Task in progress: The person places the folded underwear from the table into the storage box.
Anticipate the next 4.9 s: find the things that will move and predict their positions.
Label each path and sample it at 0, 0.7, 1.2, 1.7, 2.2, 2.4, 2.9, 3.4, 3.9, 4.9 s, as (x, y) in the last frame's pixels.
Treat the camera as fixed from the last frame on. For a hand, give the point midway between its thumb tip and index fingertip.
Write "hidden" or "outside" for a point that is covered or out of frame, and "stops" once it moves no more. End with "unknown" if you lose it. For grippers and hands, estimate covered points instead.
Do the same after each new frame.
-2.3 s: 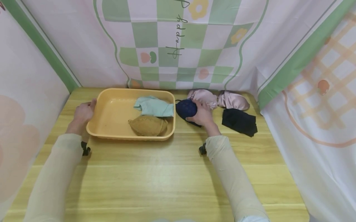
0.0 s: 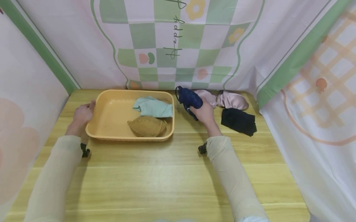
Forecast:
navy blue bra: (190, 99) (186, 95) (181, 92) (174, 90) (166, 90) (162, 92) (155, 94) (153, 106) stops
right hand: (201, 103) (198, 98) (193, 95) (187, 93) (178, 93) (176, 94) (168, 96) (164, 100) (167, 99) (174, 98)

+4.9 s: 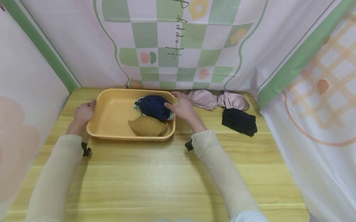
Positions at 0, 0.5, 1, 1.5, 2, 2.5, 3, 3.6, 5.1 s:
right hand: (175, 98) (181, 98) (188, 99) (193, 99) (200, 99) (205, 101) (211, 104) (220, 107) (245, 111)

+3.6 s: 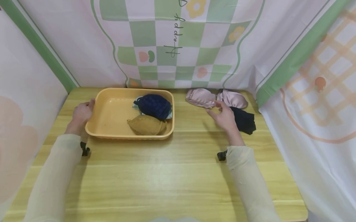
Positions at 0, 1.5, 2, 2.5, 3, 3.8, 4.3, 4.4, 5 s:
black folded underwear: (242, 120) (242, 120) (234, 118) (234, 117) (233, 116) (232, 117) (228, 112) (227, 110) (219, 106)
right hand: (219, 105) (243, 109) (246, 111) (244, 114) (243, 116) (242, 116) (239, 112) (238, 110) (230, 106)

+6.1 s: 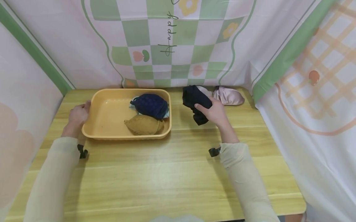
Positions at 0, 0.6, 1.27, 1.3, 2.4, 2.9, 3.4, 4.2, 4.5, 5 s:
black folded underwear: (196, 102) (186, 102) (170, 101) (170, 101) (145, 121) (145, 122) (145, 121) (150, 122) stops
right hand: (207, 102) (196, 103) (181, 103) (180, 103) (156, 117) (154, 119) (154, 118) (164, 105) (168, 103) (177, 99)

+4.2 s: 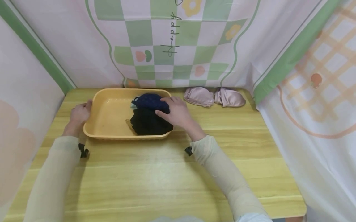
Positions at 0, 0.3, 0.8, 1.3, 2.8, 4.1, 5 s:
right hand: (166, 106) (170, 103) (179, 99) (187, 97) (205, 94) (209, 92) (209, 93)

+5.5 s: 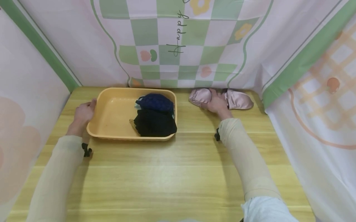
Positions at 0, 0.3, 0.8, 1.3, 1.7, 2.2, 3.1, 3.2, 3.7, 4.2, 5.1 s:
pink satin bra: (201, 97) (199, 97) (198, 96) (198, 95) (195, 94) (194, 92) (191, 80) (191, 79) (185, 74) (171, 76) (140, 85)
right hand: (213, 96) (212, 97) (212, 100) (211, 101) (207, 101) (206, 99) (202, 88) (202, 87) (195, 83) (183, 87) (154, 93)

